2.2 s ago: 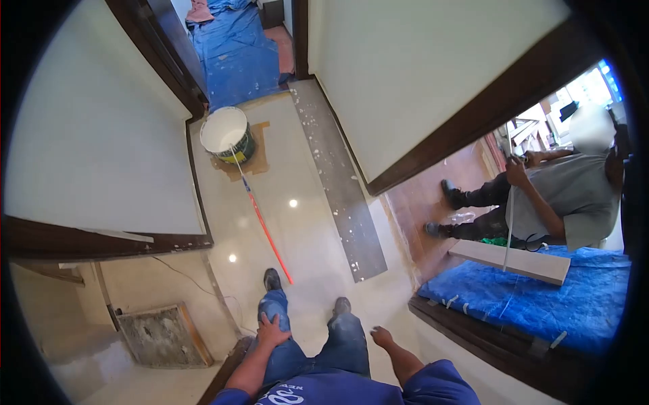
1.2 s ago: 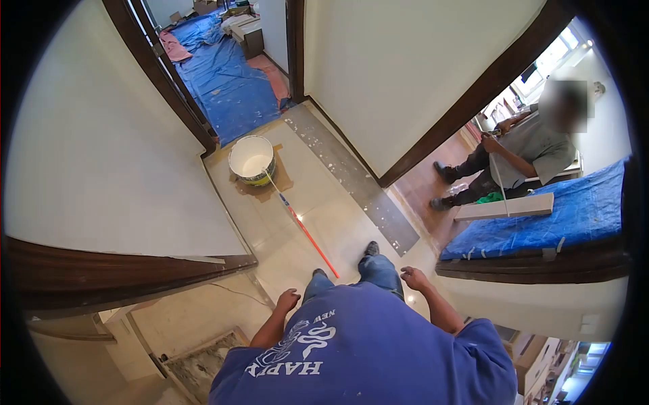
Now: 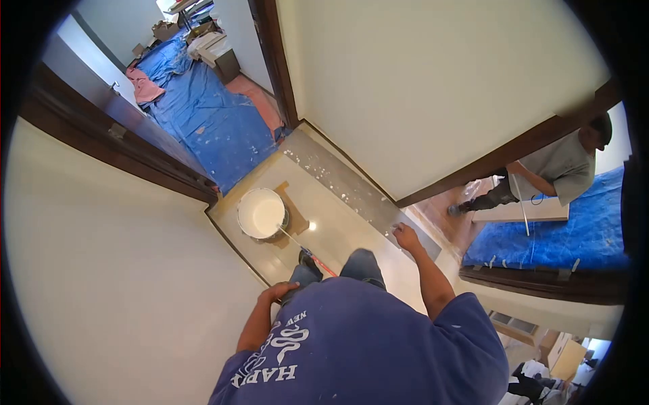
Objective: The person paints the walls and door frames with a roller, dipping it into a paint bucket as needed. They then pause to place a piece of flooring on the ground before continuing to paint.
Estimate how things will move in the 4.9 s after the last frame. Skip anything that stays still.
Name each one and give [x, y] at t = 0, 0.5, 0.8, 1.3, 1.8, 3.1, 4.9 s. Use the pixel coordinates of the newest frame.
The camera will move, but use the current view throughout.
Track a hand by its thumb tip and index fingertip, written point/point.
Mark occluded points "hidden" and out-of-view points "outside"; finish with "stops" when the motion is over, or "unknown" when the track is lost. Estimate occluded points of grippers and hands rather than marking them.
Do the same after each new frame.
paint roller with orange extension pole: [315, 259] [315, 259] [315, 259] [315, 259] [317, 262] [280, 245] hidden
left hand: [301, 284]/[296, 287] [257, 266]/[255, 265] [265, 261]/[268, 255] [271, 266]/[273, 272] [313, 280]/[288, 273] [322, 283]/[295, 278] unknown
right hand: [394, 230]/[394, 225] [371, 278]/[374, 276] [369, 259]/[372, 255] [336, 251]/[340, 248] [336, 270]/[338, 267] [281, 232]/[283, 229] unknown

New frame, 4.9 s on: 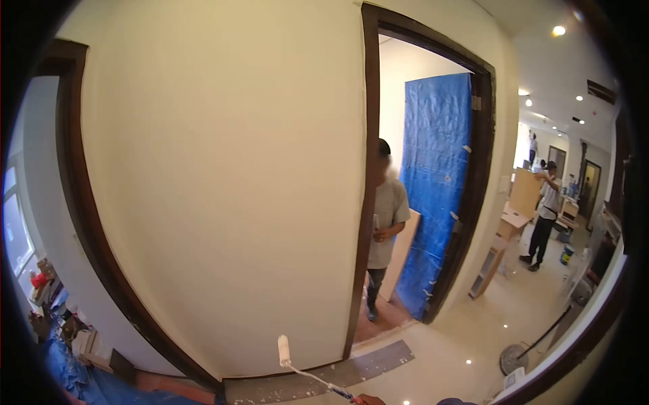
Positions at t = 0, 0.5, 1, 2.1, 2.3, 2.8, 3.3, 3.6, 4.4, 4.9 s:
paint roller with orange extension pole: hidden hidden hidden [365, 388] outside outside outside outside outside outside

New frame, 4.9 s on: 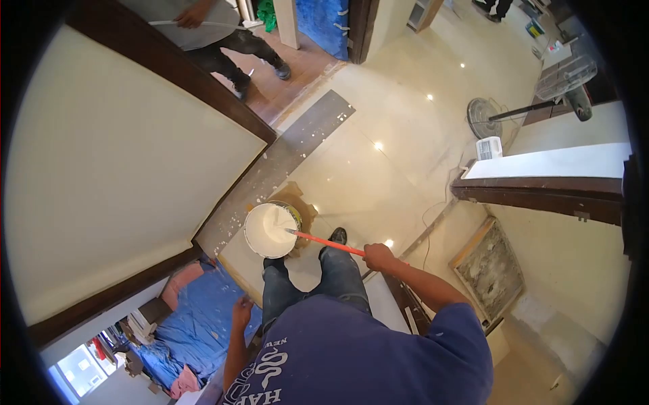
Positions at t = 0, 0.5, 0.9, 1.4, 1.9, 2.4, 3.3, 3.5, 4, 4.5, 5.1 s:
paint roller with orange extension pole: [309, 237] [340, 224] [375, 211] [397, 165] [388, 153] [386, 163] [383, 174] [383, 173] [383, 176] [387, 178] [362, 175]
bucket of white paint: [273, 230] [273, 230] [340, 169] [379, 133] stops
brown cardboard sheet: [293, 206] [293, 206] [348, 200] [358, 157] [364, 155] stops
left hand: [252, 302]/[249, 296] [268, 273]/[264, 262] [264, 266]/[260, 258] [278, 260]/[276, 255] [272, 270]/[274, 268] [275, 264]/[276, 260] [247, 293]/[245, 285] [241, 284]/[238, 276] [251, 310]/[249, 304] [244, 266]/[242, 256] [220, 279]/[221, 274]
right hand: [364, 260]/[370, 255] [402, 261]/[406, 258] [425, 255]/[430, 253] [439, 218]/[444, 220] [437, 214]/[438, 218] [429, 226]/[430, 230] [409, 223]/[410, 226] [407, 229]/[407, 232] [409, 226]/[408, 229] [401, 229]/[401, 232] [372, 226]/[371, 229]

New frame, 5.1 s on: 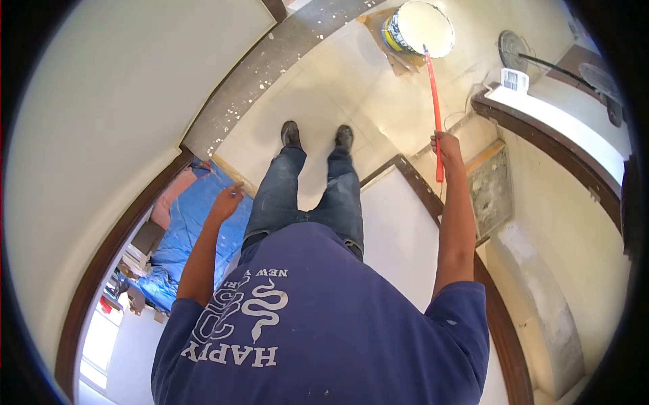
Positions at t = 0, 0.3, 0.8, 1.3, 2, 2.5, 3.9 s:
paint roller with orange extension pole: [431, 73] [419, 69] [423, 73] [433, 78] [468, 90] [467, 82] [481, 84]
left hand: [243, 193]/[242, 185] [219, 180]/[219, 173] [200, 175]/[201, 167] [234, 138]/[234, 130] [338, 186]/[331, 177] [345, 204]/[335, 196] [366, 144]/[355, 135]
right hand: [436, 131]/[433, 133] [418, 126]/[415, 129] [421, 123]/[418, 127] [431, 131]/[428, 134] [475, 147]/[473, 148] [486, 143]/[485, 146] [492, 143]/[491, 144]

